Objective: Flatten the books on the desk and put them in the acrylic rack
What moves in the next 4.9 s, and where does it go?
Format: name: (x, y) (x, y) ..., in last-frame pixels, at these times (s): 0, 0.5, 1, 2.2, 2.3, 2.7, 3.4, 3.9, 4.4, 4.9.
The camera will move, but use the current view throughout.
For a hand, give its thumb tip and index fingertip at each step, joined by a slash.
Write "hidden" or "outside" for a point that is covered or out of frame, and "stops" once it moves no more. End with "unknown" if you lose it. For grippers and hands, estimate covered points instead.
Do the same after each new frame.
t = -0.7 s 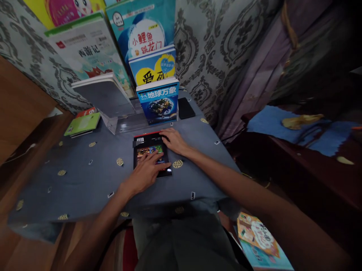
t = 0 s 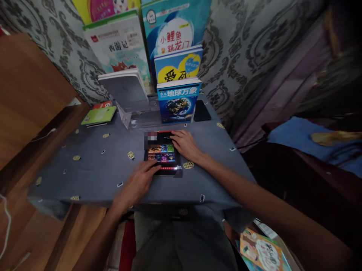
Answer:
red folk culture book with black back cover: (162, 154) (161, 153) (161, 153) (164, 140) (166, 128) (166, 165) stops
left hand: (151, 173)/(163, 167) (140, 174)/(152, 168) (148, 162)/(151, 154) (153, 139)/(148, 128) (150, 134)/(146, 124) (144, 166)/(153, 165) (150, 154)/(153, 146) (150, 155)/(155, 149) (167, 188)/(188, 186) (168, 190)/(189, 188)
right hand: (171, 142)/(167, 139) (166, 181)/(153, 175) (178, 169)/(171, 162) (175, 139)/(173, 133) (180, 133)/(177, 128) (185, 164)/(175, 165) (157, 155)/(152, 147) (175, 148)/(170, 143) stops

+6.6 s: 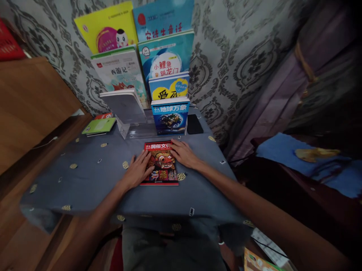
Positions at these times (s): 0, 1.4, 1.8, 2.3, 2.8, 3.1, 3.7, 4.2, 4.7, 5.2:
red folk culture book with black back cover: (159, 163) (146, 163) (146, 163) (152, 161) stops
left hand: (153, 166)/(152, 154) (161, 163)/(158, 164) (158, 168)/(157, 164) (147, 174)/(144, 164) (154, 180)/(153, 170) (151, 176)/(152, 170) (152, 178)/(153, 171) (144, 162)/(144, 155) (138, 147)/(138, 145) (140, 147)/(141, 145)
right hand: (171, 151)/(166, 146) (176, 143)/(169, 142) (169, 156)/(164, 157) (166, 150)/(161, 148) (162, 160)/(157, 160) (163, 158)/(159, 162) (160, 183)/(154, 160) (159, 161)/(157, 151) (158, 157)/(158, 150) (157, 158)/(157, 150)

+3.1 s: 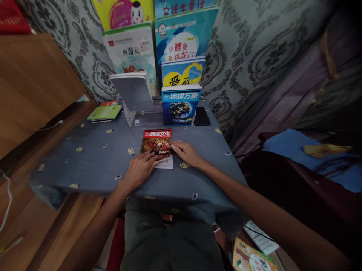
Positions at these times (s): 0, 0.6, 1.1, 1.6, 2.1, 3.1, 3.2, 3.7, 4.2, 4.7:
left hand: (157, 162)/(158, 157) (158, 164)/(158, 158) (150, 149)/(149, 142) (145, 134)/(144, 132) (146, 134)/(147, 133) (148, 140)/(154, 132) (148, 141)/(155, 132) (153, 136)/(159, 132) (162, 137)/(171, 135) (160, 139)/(173, 136)
right hand: (170, 146)/(165, 150) (165, 169)/(160, 147) (165, 149)/(163, 139) (164, 145)/(164, 138) (163, 146)/(163, 139) (151, 144)/(154, 133) (151, 145)/(154, 133) (163, 139)/(160, 133) (174, 132)/(166, 126) (174, 133)/(166, 128)

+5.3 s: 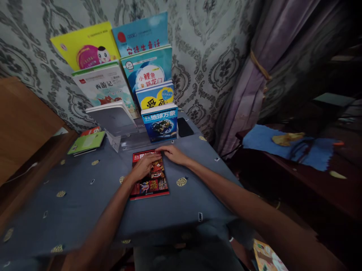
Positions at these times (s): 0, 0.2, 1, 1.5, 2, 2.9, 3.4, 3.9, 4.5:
left hand: (150, 163)/(163, 158) (150, 163)/(163, 158) (152, 168)/(165, 163) (152, 169)/(164, 166) (152, 174)/(166, 172) (151, 187)/(167, 184) (152, 199)/(168, 192) (152, 211)/(165, 195) (133, 212)/(143, 195)
right hand: (165, 153)/(154, 151) (168, 157)/(153, 152) (172, 159)/(156, 153) (173, 163)/(156, 157) (173, 165)/(156, 161) (175, 178)/(157, 169) (176, 182)/(158, 179) (181, 197)/(161, 192) (171, 203)/(156, 199)

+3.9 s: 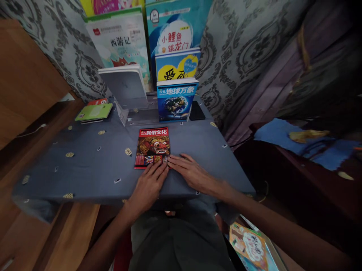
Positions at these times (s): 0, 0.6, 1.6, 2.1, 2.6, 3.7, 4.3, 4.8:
red folk culture book with black back cover: (153, 148) (153, 148) (155, 148) (155, 149) (155, 143) (124, 100) (115, 76) (123, 82)
left hand: (155, 179)/(168, 168) (137, 178)/(148, 166) (143, 145)/(145, 139) (145, 131)/(144, 130) (144, 126)/(143, 124) (102, 91)/(108, 90) (92, 73)/(97, 69) (104, 76)/(106, 76)
right hand: (183, 173)/(165, 165) (174, 176)/(159, 171) (162, 139)/(161, 131) (163, 139)/(162, 131) (166, 133)/(166, 125) (139, 98)/(138, 101) (136, 77)/(134, 76) (141, 82)/(138, 83)

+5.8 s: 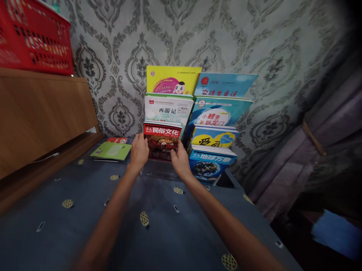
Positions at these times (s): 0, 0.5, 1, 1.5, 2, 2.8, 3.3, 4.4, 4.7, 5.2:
lime green book: (111, 151) (111, 151) (111, 151) (112, 150) (111, 152) (110, 186) (162, 221) (183, 229) (184, 230) (185, 233)
left hand: (145, 139)/(147, 139) (144, 137)/(146, 138) (144, 140)/(146, 140) (124, 156)/(124, 147) (120, 161)/(120, 154) (116, 204)/(121, 194) (180, 247)/(180, 226) (157, 209)/(158, 199) (157, 208)/(157, 198) (156, 213)/(156, 201)
right hand: (171, 150)/(175, 136) (172, 151)/(174, 136) (171, 154)/(175, 139) (170, 161)/(176, 145) (169, 205)/(170, 184) (175, 220)/(171, 198) (190, 210)/(182, 194) (168, 233)/(162, 215) (185, 224)/(179, 205) (194, 222)/(189, 204)

